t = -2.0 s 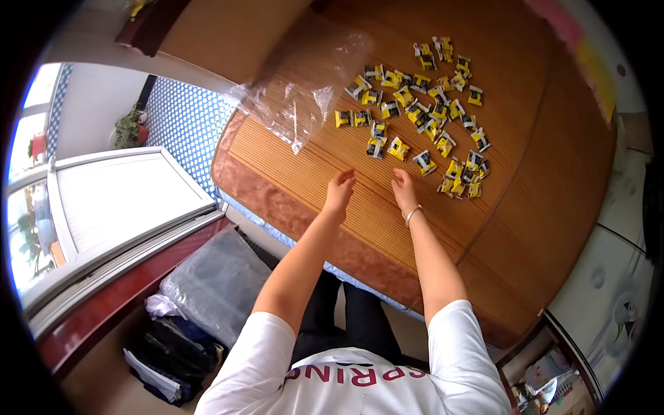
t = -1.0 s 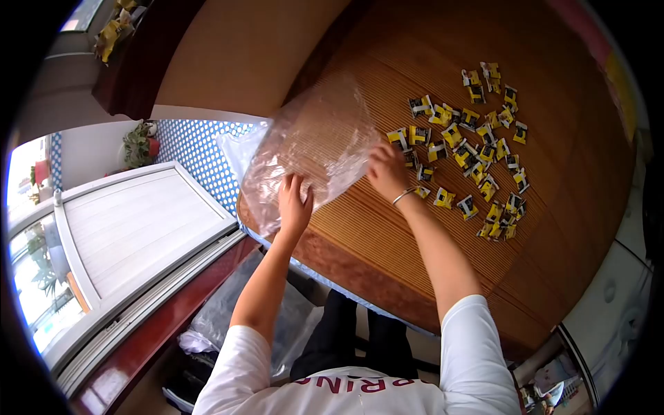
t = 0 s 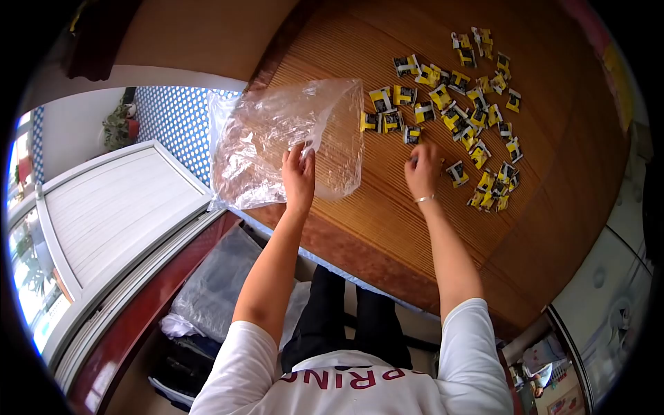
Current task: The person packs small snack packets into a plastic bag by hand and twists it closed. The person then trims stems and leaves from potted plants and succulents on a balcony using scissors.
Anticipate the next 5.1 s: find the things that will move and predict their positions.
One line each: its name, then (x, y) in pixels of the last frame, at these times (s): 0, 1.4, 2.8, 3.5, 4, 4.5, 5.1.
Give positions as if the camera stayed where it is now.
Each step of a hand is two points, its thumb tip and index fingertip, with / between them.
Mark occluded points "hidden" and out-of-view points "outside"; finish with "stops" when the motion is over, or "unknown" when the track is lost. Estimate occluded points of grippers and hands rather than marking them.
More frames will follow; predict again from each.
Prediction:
yellow and black snack packet: (458, 174) (458, 174) (442, 169) hidden hidden hidden hidden
yellow and black snack packet: (424, 112) (424, 112) (424, 112) (418, 116) (398, 104) hidden hidden
left hand: (311, 151)/(306, 142) (375, 122)/(376, 110) (428, 165)/(431, 158) (385, 102)/(392, 87) (380, 114)/(388, 103) (342, 120)/(347, 113) (405, 86)/(413, 74)
right hand: (409, 158)/(416, 147) (391, 131)/(399, 119) (435, 167)/(444, 165) (422, 118)/(429, 105) (404, 101)/(410, 96) (359, 126)/(365, 114) (430, 87)/(435, 77)

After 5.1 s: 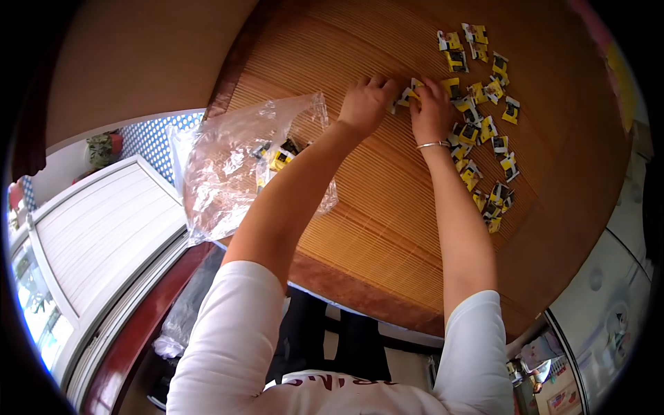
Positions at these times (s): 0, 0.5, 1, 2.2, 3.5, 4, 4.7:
clear plastic bag: (249, 164) (249, 164) (249, 169) (286, 148) stops
left hand: (379, 102)/(389, 87) (282, 155)/(290, 141) (245, 184)/(252, 151) (461, 224)/(458, 212) (454, 172)/(463, 163) (365, 162)/(374, 146) (427, 154)/(433, 147)
right hand: (411, 101)/(416, 89) (325, 167)/(329, 153) (319, 167)/(327, 163) (473, 223)/(482, 224) (463, 179)/(475, 171) (393, 170)/(399, 162) (446, 162)/(452, 161)

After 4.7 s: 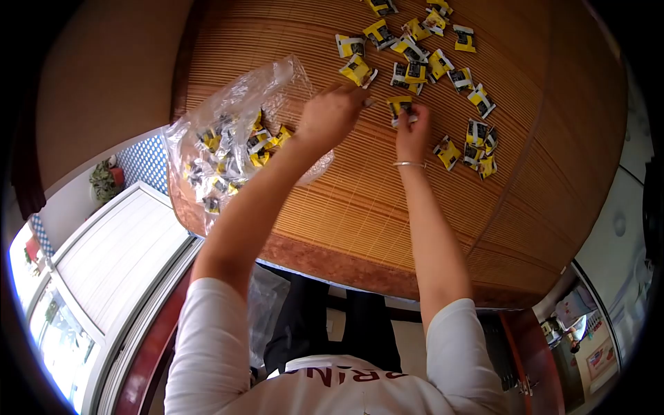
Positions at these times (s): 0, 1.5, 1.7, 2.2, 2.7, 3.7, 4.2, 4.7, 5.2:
left hand: (359, 104)/(365, 95) (284, 131)/(287, 128) (322, 77)/(331, 64) (359, 65)/(365, 49) (266, 139)/(275, 130) (358, 151)/(373, 137) (304, 129)/(321, 119) (469, 153)/(478, 143) (293, 142)/(308, 128)
right hand: (397, 110)/(406, 108) (314, 135)/(321, 123) (354, 86)/(368, 76) (373, 82)/(384, 77) (309, 140)/(311, 130) (413, 158)/(416, 158) (377, 138)/(379, 128) (466, 160)/(479, 156) (335, 136)/(339, 130)

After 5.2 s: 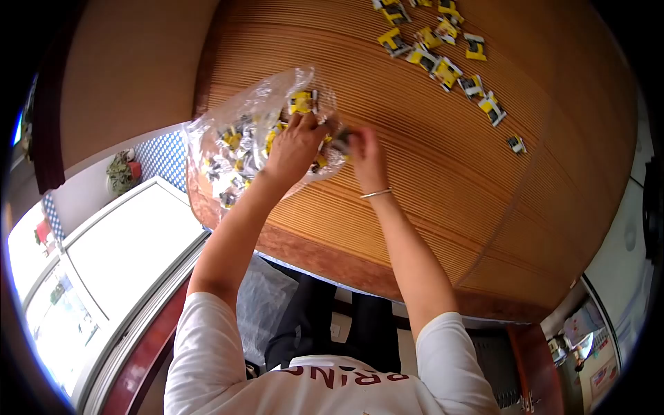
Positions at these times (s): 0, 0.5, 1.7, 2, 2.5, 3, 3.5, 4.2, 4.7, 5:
clear plastic bag: (261, 137) (263, 144) (272, 177) (274, 175) (267, 158) (302, 158) (299, 151) stops
yellow and black snack packet: (492, 108) (492, 108) (492, 108) (492, 108) (492, 108) (492, 108) (492, 108) (448, 139) hidden hidden
left hand: (309, 142)/(324, 129) (282, 107)/(296, 72) (236, 205)/(247, 199) (208, 130)/(226, 118) (301, 178)/(293, 144) (329, 140)/(320, 138) (477, 95)/(491, 85) (435, 150)/(437, 138) (374, 134)/(384, 116) (443, 80)/(443, 70)
right hand: (350, 139)/(354, 134) (332, 154)/(339, 149) (355, 156)/(345, 157) (354, 163)/(341, 172) (329, 118)/(337, 106) (393, 113)/(396, 105) (507, 146)/(519, 136) (480, 148)/(482, 139) (426, 120)/(432, 107) (470, 91)/(486, 90)

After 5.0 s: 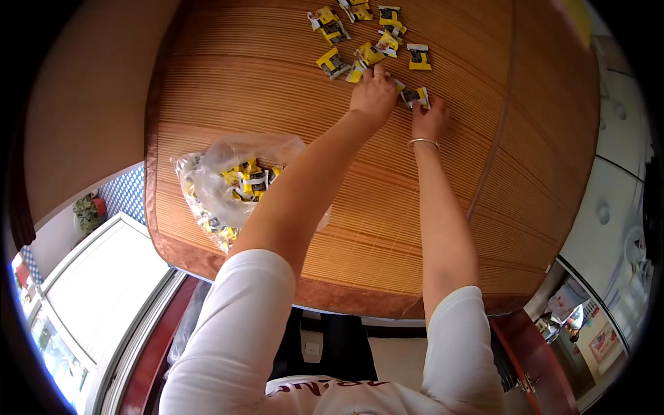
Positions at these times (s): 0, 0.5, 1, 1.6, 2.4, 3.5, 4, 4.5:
yellow and black snack packet: (419, 57) (419, 57) (419, 57) (419, 57) (419, 57) (419, 57) (416, 56) (407, 86)
yellow and black snack packet: (416, 99) (412, 119) hidden hidden hidden hidden hidden hidden
left hand: (384, 96)/(385, 85) (393, 116)/(399, 104) (271, 179)/(284, 165) (339, 71)/(334, 57) (316, 109)/(323, 92) (264, 191)/(271, 174) (326, 49)/(337, 29) (335, 60)/(336, 51)
right hand: (415, 102)/(431, 99) (407, 117)/(411, 112) (321, 148)/(325, 136) (360, 83)/(376, 77) (372, 90)/(376, 83) (301, 173)/(299, 166) (415, 53)/(415, 42) (403, 84)/(410, 80)

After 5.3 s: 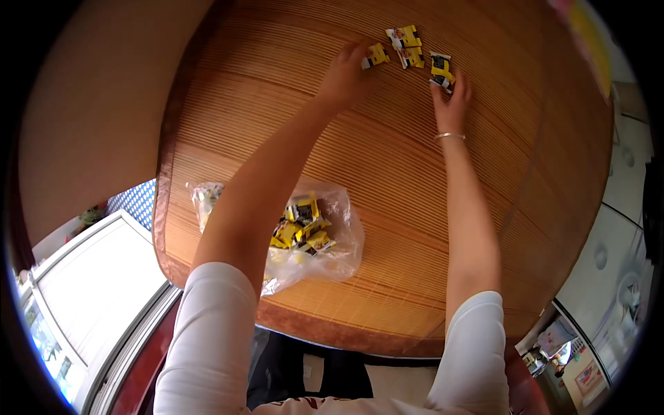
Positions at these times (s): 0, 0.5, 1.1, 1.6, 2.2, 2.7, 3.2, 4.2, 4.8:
clear plastic bag: (288, 230) (288, 230) (288, 230) (288, 230) (288, 230) (288, 230) (288, 230) (270, 227) (268, 253)
yellow and black snack packet: (440, 64) (436, 136) (420, 230) (417, 225) (417, 225) (417, 225) (417, 225) hidden hidden
left hand: (374, 74)/(368, 42) (416, 94)/(423, 69) (392, 251)/(404, 233) (401, 239)/(401, 225) (310, 264)/(322, 250) (366, 268)/(371, 254) (351, 276)/(363, 265) (321, 244)/(321, 220) (207, 247)/(211, 241)
right hand: (430, 81)/(455, 68) (422, 83)/(427, 64) (418, 252)/(437, 233) (424, 251)/(430, 245) (336, 263)/(343, 251) (393, 263)/(395, 250) (388, 267)/(395, 257) (350, 238)/(363, 224) (326, 271)/(326, 262)

